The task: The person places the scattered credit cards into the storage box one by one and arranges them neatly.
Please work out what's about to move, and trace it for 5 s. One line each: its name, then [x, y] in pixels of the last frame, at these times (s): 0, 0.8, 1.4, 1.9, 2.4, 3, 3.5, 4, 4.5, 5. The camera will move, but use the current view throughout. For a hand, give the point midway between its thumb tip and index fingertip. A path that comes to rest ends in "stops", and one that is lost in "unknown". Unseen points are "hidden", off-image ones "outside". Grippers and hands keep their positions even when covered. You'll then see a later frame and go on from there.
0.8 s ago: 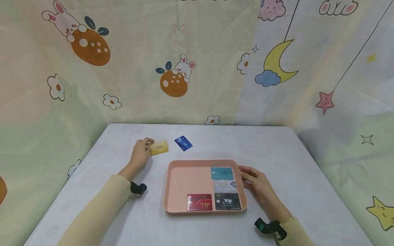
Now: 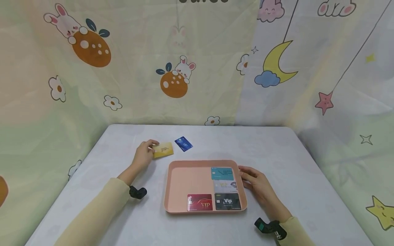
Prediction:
yellow VIP card: [163, 150] [170, 151] [179, 159] [183, 164] [187, 169] [193, 175] [196, 179] [198, 182] [199, 186] [200, 186]
left hand: [156, 147] [162, 148] [172, 155] [176, 160] [182, 166] [186, 171] [189, 174] [192, 178] stops

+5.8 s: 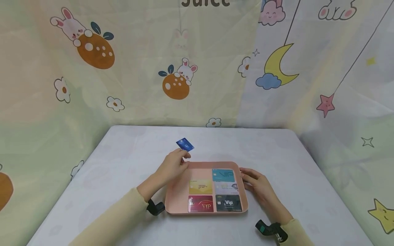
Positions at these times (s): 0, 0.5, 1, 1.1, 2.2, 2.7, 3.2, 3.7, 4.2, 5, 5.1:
dark blue VIP card: [185, 145] [185, 145] [185, 145] [185, 145] [186, 146] [186, 145] [188, 145] [190, 146] [198, 146] [199, 154] [198, 155]
left hand: [191, 161] [182, 148] [180, 146] [180, 145] [184, 144] [180, 140] [181, 139] [182, 143] [188, 146] [189, 156] [189, 158]

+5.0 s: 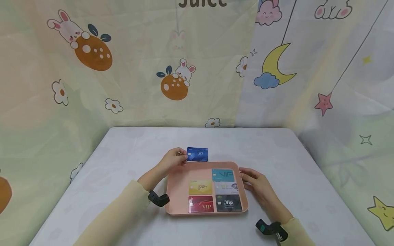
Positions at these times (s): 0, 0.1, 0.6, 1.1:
dark blue VIP card: [198, 154] [197, 155] [199, 163] [198, 169]
left hand: [188, 157] [188, 158] [189, 166] [189, 170]

